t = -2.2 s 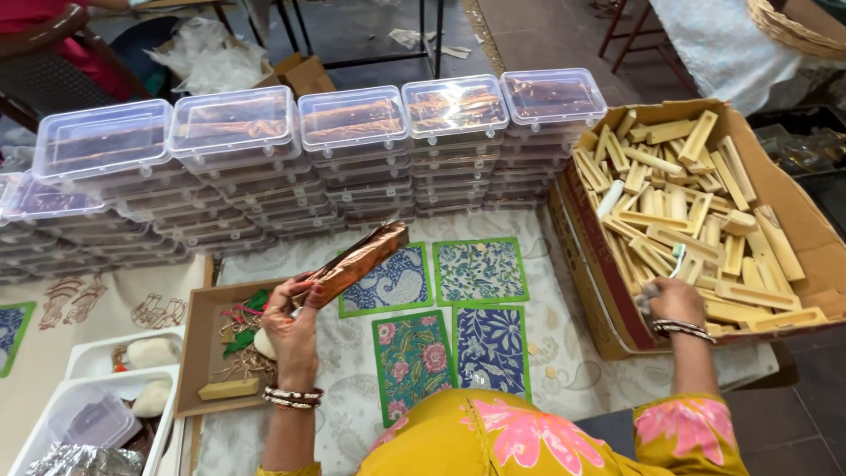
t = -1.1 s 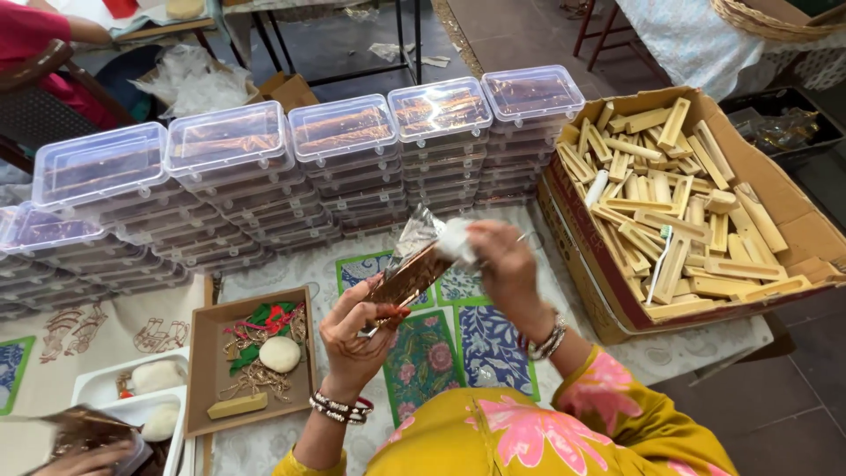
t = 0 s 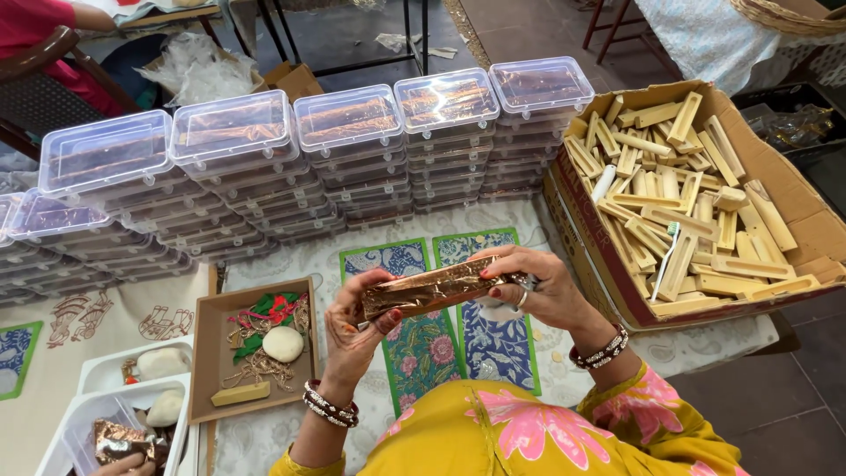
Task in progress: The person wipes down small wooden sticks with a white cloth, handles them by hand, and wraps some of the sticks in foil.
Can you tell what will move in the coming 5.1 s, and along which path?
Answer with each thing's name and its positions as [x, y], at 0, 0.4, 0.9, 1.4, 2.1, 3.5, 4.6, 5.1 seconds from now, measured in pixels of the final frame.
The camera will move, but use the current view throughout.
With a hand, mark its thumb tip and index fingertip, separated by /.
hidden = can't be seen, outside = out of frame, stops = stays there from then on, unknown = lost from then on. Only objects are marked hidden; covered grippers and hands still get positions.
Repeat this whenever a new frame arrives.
copper foil-wrapped packet: [434, 288] [448, 290] [452, 264] [442, 261] [420, 276] [408, 278] [433, 298] [448, 292]
white wiping cloth: [500, 304] [511, 303] [546, 247] [421, 249] [463, 225] [644, 273] [648, 282] [648, 282]
left hand: [397, 314]/[373, 266] [379, 271]/[399, 261] [397, 292]/[399, 272] [408, 294]/[407, 277] [396, 299]/[392, 282] [370, 301]/[368, 286] [389, 302]/[392, 295] [388, 293]/[400, 284]
right hand: [497, 295]/[487, 276] [513, 303]/[508, 287] [536, 243]/[540, 212] [463, 272]/[441, 259] [494, 252]/[482, 238] [621, 279]/[627, 272] [498, 295]/[485, 278] [501, 296]/[493, 273]

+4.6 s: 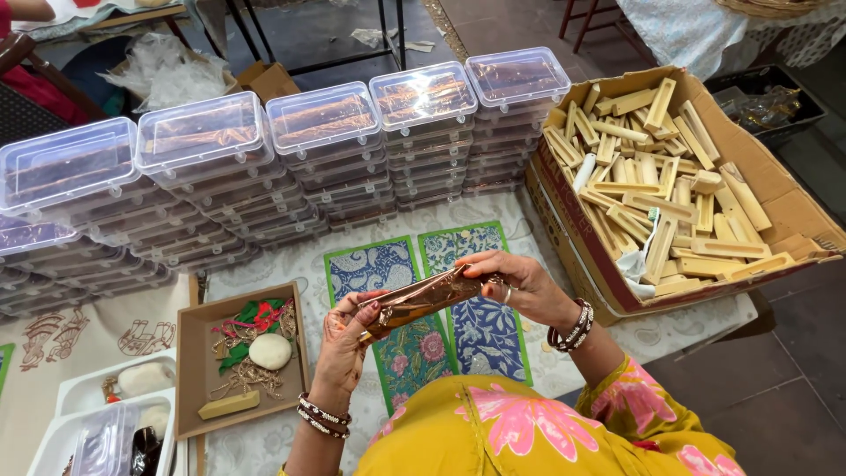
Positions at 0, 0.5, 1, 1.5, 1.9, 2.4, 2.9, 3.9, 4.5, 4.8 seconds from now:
copper foil-wrapped packet: [420, 299] [435, 291] [448, 279] [451, 274] [518, 226] [520, 222] stops
left hand: [375, 306]/[378, 298] [374, 296]/[385, 286] [416, 299]/[407, 274] [400, 292]/[392, 274] [352, 339]/[348, 331] [342, 382]/[337, 373] [351, 387]/[344, 378] [366, 373]/[353, 366] [368, 370]/[354, 369] [365, 368]/[355, 372]
right hand: [485, 293]/[471, 276] [488, 293]/[479, 270] [503, 275]/[491, 261] [500, 276]/[491, 263] [539, 241]/[533, 245] [538, 236]/[534, 239] [543, 234]/[537, 237] [596, 205]/[599, 197] [608, 200]/[611, 196] [628, 203]/[628, 187]

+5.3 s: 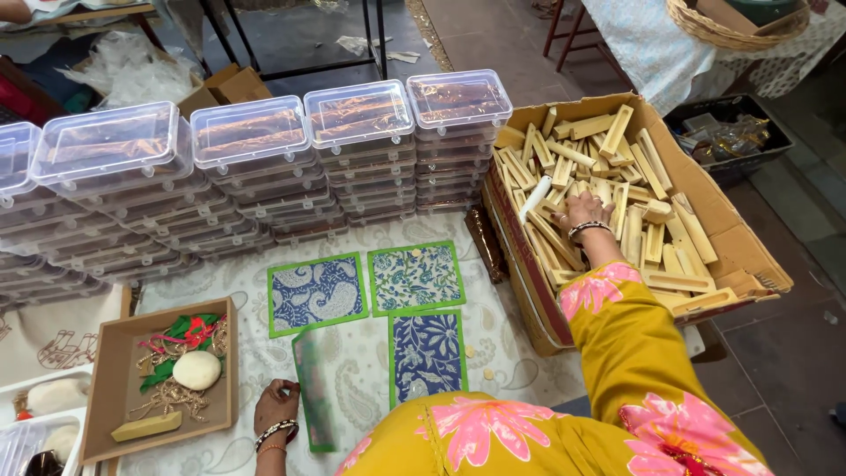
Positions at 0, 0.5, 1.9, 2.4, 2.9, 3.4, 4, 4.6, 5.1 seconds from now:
green mat with pink flowers: [315, 386] [299, 362] [342, 372] stops
grooved wooden stick: hidden hidden [599, 174] [384, 303] [349, 330] stops
grooved wooden stick: hidden hidden hidden [395, 317] [412, 333] [412, 333] [412, 333] [412, 333] [393, 334]
grooved wooden stick: hidden hidden hidden hidden hidden hidden [546, 222] [348, 319] [360, 314]
left hand: [295, 387]/[291, 386] [234, 388]/[257, 377] [347, 367]/[349, 347] [321, 347]/[345, 345] [334, 362]/[340, 348] [337, 366]/[344, 347] [341, 366]/[348, 348] [333, 361]/[341, 347] [330, 362]/[337, 350]
right hand: [555, 216]/[566, 204] [566, 215]/[585, 212] [578, 184]/[583, 172] [385, 304]/[385, 291] [444, 290]/[441, 278] [534, 251]/[547, 232] [541, 239]/[552, 228] [359, 330]/[356, 319] [406, 344]/[404, 313]

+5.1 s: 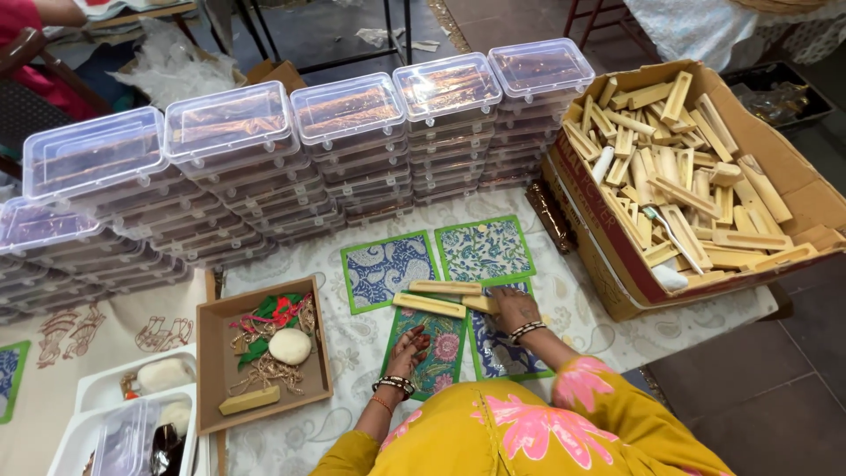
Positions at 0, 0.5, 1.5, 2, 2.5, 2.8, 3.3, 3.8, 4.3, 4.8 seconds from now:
white wiping cloth: [669, 276] [669, 276] [669, 276] hidden hidden hidden hidden [557, 242] [433, 287] [422, 313]
grooved wooden stick: [430, 305] [430, 305] [424, 306] [439, 318] [439, 318] [446, 324] [434, 334] [440, 327] [438, 331] [431, 343]
grooved wooden stick: [486, 304] [656, 203] hidden hidden hidden hidden hidden hidden hidden hidden
grooved wooden stick: [446, 287] [446, 287] [447, 300] [460, 307] stops
left hand: [421, 337]/[423, 326] [416, 335]/[419, 326] [414, 335]/[418, 324] [414, 334]/[418, 323] [416, 325]/[413, 304] [420, 337]/[421, 315] [417, 342]/[412, 335] [423, 335]/[428, 341] [428, 330]/[437, 328] [420, 337]/[428, 320]
right hand: [497, 313]/[492, 284] [656, 227]/[671, 205] [450, 323]/[441, 293] [649, 246]/[655, 241] [660, 264]/[650, 253] [658, 245]/[663, 249] [643, 241]/[651, 253] [598, 226]/[589, 243] [450, 288]/[461, 293] [445, 295]/[456, 307]

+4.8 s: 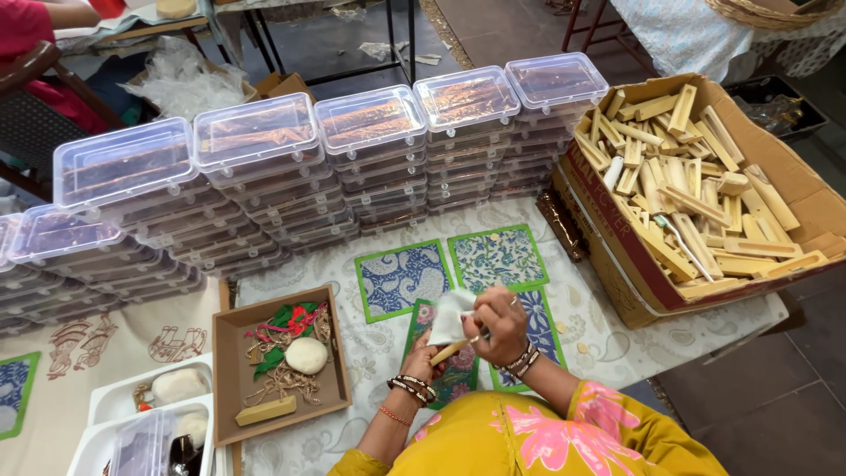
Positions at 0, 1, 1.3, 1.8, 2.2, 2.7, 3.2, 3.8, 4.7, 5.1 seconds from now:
white wiping cloth: [452, 317] [436, 318] [464, 240] [478, 268] [482, 279] [512, 252] [491, 275] [487, 285] [516, 273] [518, 277]
grooved wooden stick: [449, 350] [473, 282] [479, 299] [477, 257] [475, 262] [506, 311] [491, 322] [488, 312] [498, 326] [426, 339]
left hand: [439, 345]/[446, 328] [436, 305]/[449, 299] [459, 290]/[483, 301] [453, 291]/[471, 287] [444, 297]/[468, 293] [482, 308]/[504, 325] [456, 313]/[484, 306] [452, 322]/[482, 319] [495, 329]/[499, 328] [438, 352]/[432, 352]
right hand: [475, 299]/[485, 311] [459, 319]/[460, 317] [491, 225]/[494, 234] [465, 295]/[459, 286] [479, 299]/[468, 272] [503, 237]/[495, 234] [486, 281]/[479, 270] [483, 313]/[476, 300] [501, 270]/[495, 263] [504, 331]/[497, 313]

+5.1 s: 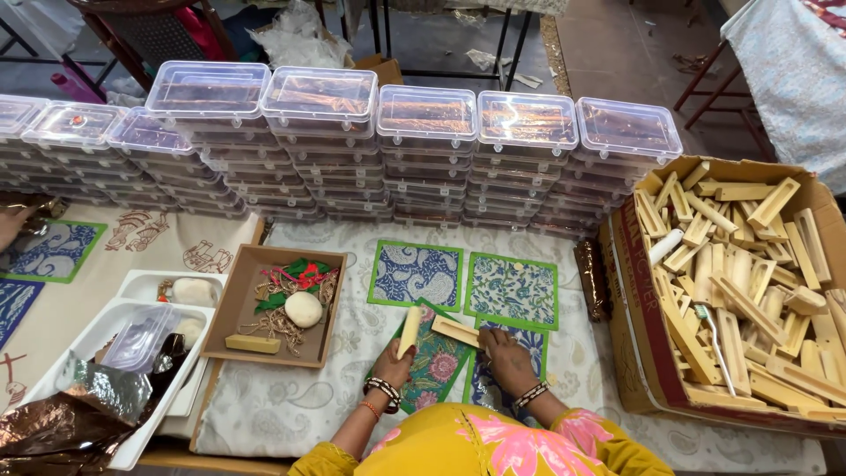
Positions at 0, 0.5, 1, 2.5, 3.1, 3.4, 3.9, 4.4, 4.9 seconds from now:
white wiping cloth: [496, 301] [496, 307] [496, 313] [464, 336] [472, 361] [470, 341] [509, 296] [495, 312] hidden
grooved wooden stick: [459, 332] [456, 327] [448, 322] [447, 317] [451, 370] [452, 350] [471, 342] [474, 354] [372, 314]
left hand: [416, 349]/[412, 347] [420, 360]/[403, 320] [439, 333]/[446, 342] [437, 321]/[450, 324] [454, 382]/[451, 351] [463, 377]/[452, 359] [464, 359]/[461, 352] [469, 355]/[471, 352] [374, 334]/[358, 320]
right hand: [482, 353]/[482, 333] [488, 348]/[482, 327] [479, 312]/[486, 288] [468, 316]/[457, 316] [459, 368]/[459, 355] [455, 334]/[460, 317] [513, 289]/[505, 292] [502, 299]/[496, 299] [498, 350]/[501, 329]

